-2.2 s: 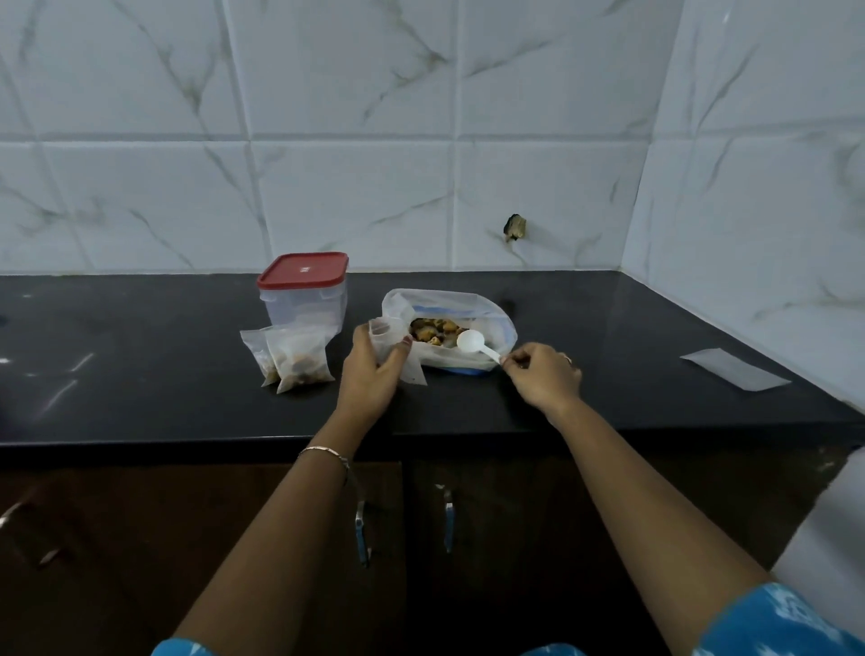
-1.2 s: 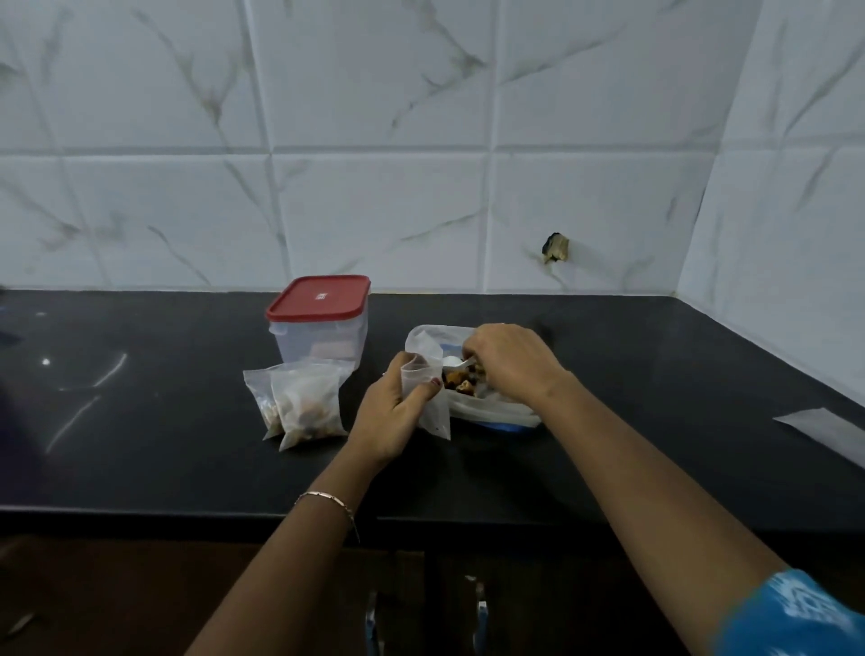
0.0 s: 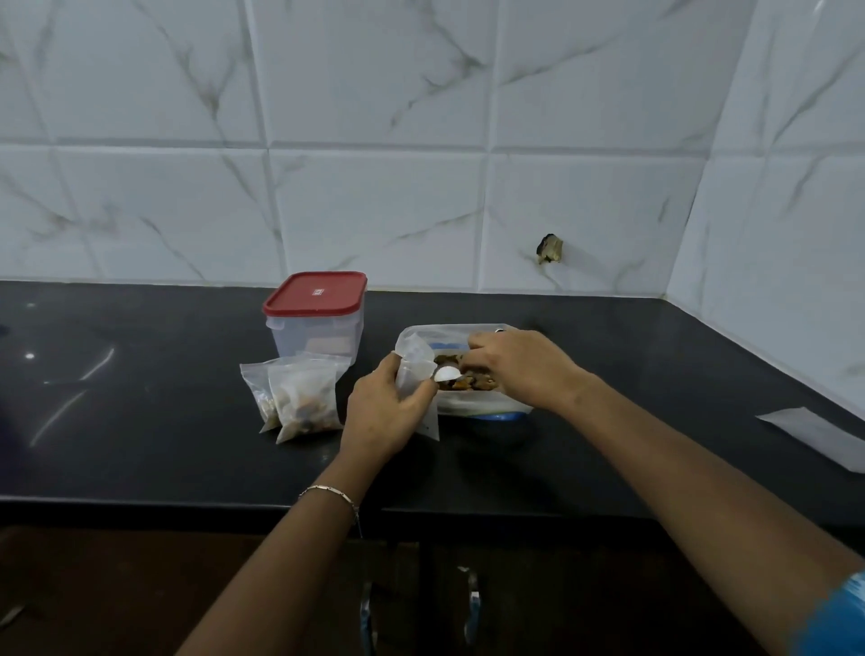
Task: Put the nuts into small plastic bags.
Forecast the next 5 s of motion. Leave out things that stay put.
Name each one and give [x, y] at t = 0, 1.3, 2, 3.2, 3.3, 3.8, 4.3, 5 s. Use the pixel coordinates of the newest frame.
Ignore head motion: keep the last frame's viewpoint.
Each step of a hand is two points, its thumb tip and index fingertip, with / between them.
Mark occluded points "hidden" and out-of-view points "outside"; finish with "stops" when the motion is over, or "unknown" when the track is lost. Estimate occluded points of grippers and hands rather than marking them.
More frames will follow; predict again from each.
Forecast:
white plastic measuring spoon: [453, 373] [482, 396] [471, 393] [460, 364] [455, 368] [419, 366] [427, 359] [495, 368]
small clear zip bag: [419, 388] [435, 427] [446, 433] [422, 406] [422, 407] [413, 399] [423, 402] [416, 402]
left hand: [432, 377]/[416, 381] [449, 414]/[457, 405] [458, 424]/[464, 398] [443, 408]/[423, 371] [443, 407]/[425, 375] [431, 384]/[412, 369] [445, 420]/[412, 376] [434, 390]/[414, 378]
right hand: [480, 365]/[459, 366] [517, 401]/[498, 393] [478, 399]/[471, 403] [490, 365]/[470, 367] [489, 367]/[464, 367] [467, 371]/[441, 366] [477, 350]/[447, 348] [524, 367]/[497, 354]

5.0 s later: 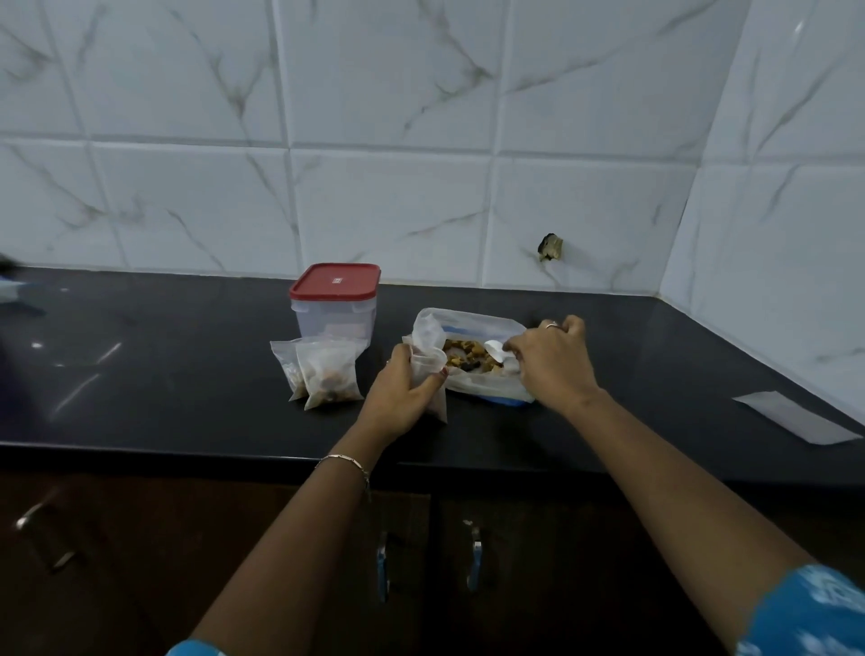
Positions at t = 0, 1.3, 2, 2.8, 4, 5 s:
white plastic measuring spoon: [499, 350] [465, 366] [473, 344] [433, 344] [497, 357] [495, 365]
left hand: [445, 366]/[427, 356] [449, 371]/[441, 357] [461, 404]/[426, 358] [447, 363]/[412, 343] [451, 401]/[445, 381] [448, 397]/[446, 386]
right hand: [525, 349]/[501, 338] [471, 367]/[460, 370] [509, 355]/[488, 350] [481, 345]/[456, 342] [526, 359]/[502, 351] [526, 357]/[504, 357]

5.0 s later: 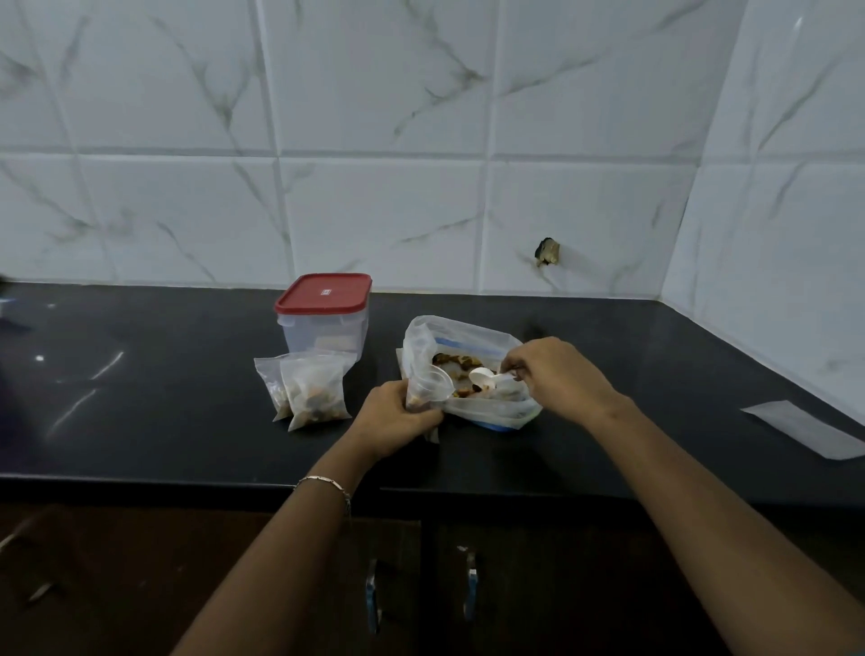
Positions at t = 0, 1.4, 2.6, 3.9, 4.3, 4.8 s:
white plastic measuring spoon: [489, 377] [487, 380] [430, 364] [489, 384] stops
left hand: [439, 413]/[438, 402] [447, 413]/[443, 380] [450, 383]/[441, 366] [446, 408]/[433, 374] [449, 407]/[433, 380] [463, 426]/[441, 389]
right hand: [521, 369]/[498, 370] [516, 385]/[501, 388] [483, 364]/[459, 352] [461, 364]/[462, 356] [427, 397]/[429, 388] [487, 373]/[468, 364]

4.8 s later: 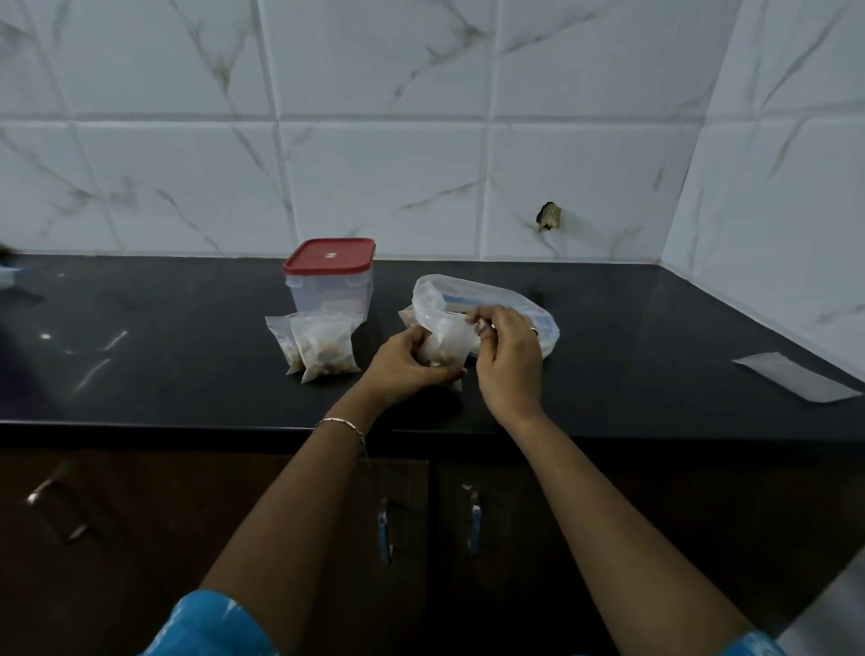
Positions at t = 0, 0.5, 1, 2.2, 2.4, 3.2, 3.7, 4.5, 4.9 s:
small clear zip bag: [449, 346] [452, 342] [467, 344] [471, 353] [470, 356] [457, 360] [453, 365] [450, 362] [441, 353]
left hand: [467, 373]/[445, 343] [470, 367]/[453, 353] [463, 368]/[463, 359] [446, 337]/[446, 334] [446, 345]/[446, 339] [440, 338]/[439, 339] [445, 343]/[446, 342] [437, 336]/[435, 337] [423, 325]/[425, 333]
right hand: [490, 325]/[472, 317] [473, 319]/[471, 327] [496, 315]/[494, 319] [494, 321]/[488, 320] [492, 322]/[485, 322] [470, 328]/[467, 329] [456, 339]/[456, 337] [468, 330]/[472, 339] [438, 340]/[448, 328]

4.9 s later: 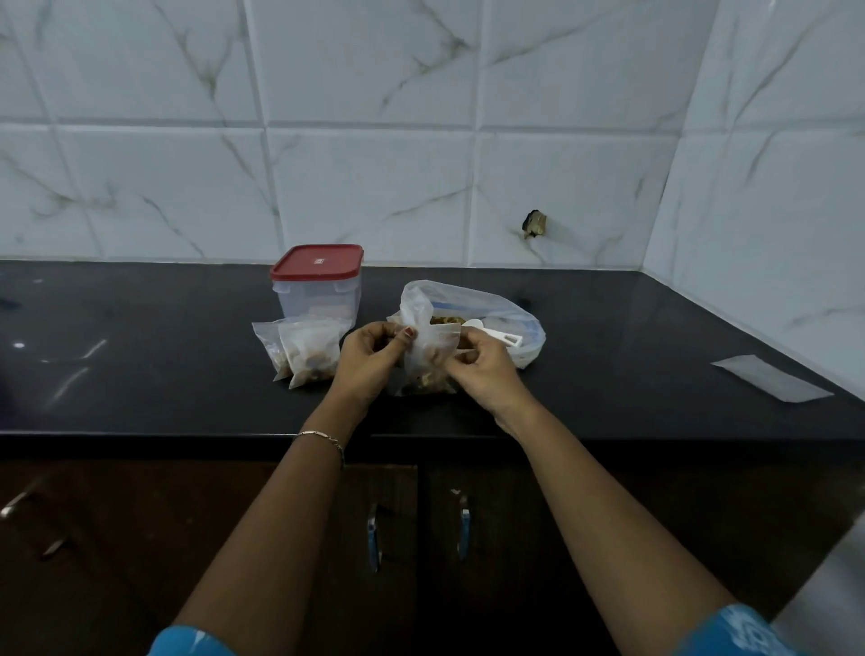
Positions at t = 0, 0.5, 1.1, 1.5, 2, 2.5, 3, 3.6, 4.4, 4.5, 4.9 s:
small clear zip bag: [430, 358] [358, 345] [325, 345] stops
small clear zip bag: [772, 379] [772, 379] [772, 379] [772, 379] [772, 379] [746, 367] [704, 355] [512, 346] [394, 346] stops
left hand: [411, 331]/[413, 338] [360, 366]/[343, 350] [316, 358]/[302, 349] [343, 357]/[308, 331] [634, 367]/[600, 346] [654, 359]/[623, 337] [644, 349]/[612, 333] [505, 336]/[514, 341] [383, 349]/[384, 351] [386, 348]/[386, 350] [387, 353]/[386, 358]
right hand: [427, 345]/[436, 334] [358, 359]/[368, 334] [357, 326]/[363, 322] [419, 333]/[420, 335] [699, 369]/[686, 366] [765, 368]/[772, 362] [735, 361]/[735, 359] [542, 363]/[530, 352] [390, 344]/[387, 346] [393, 345]/[390, 345] [390, 355]/[387, 353]

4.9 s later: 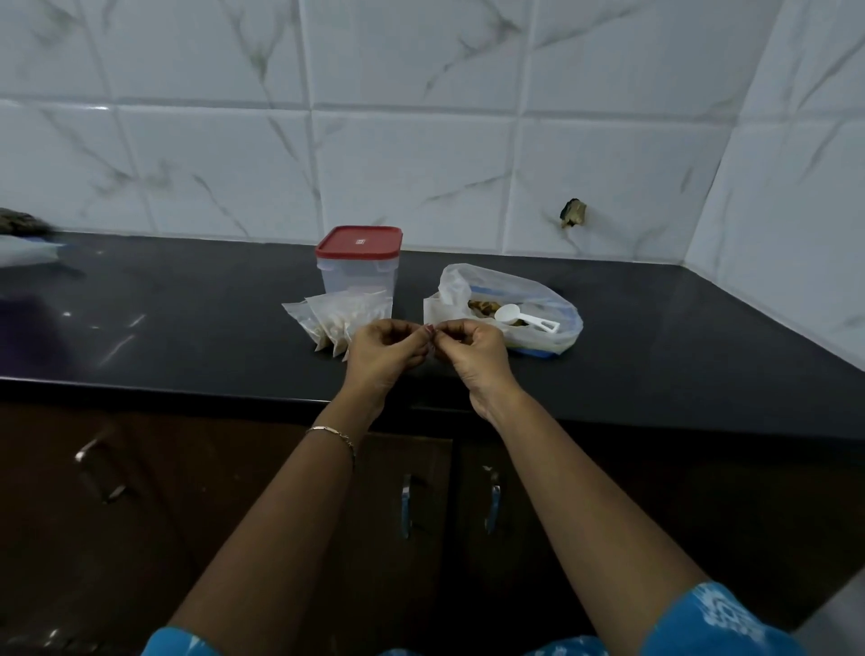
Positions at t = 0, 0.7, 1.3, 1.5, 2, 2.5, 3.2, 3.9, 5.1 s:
white plastic measuring spoon: [522, 318] [522, 318] [522, 318] [522, 318] [522, 318] [522, 318] [506, 310] hidden [481, 304]
small clear zip bag: [432, 325] [431, 328] [457, 319] [455, 323] [438, 324] [443, 308] [452, 310] [445, 307] [443, 305]
left hand: [429, 329]/[427, 335] [413, 324]/[413, 334] [460, 310]/[448, 315] [464, 317]/[451, 319] [470, 345]/[443, 291] [463, 309]/[434, 296] [467, 315]/[458, 297] [451, 304]/[445, 309] [453, 301]/[447, 313]
right hand: [431, 331]/[428, 330] [455, 337]/[451, 329] [482, 303]/[473, 312] [480, 315]/[472, 304] [456, 333]/[455, 316] [572, 297]/[566, 290] [540, 310]/[530, 306] [510, 297]/[502, 300] [504, 291]/[485, 289]

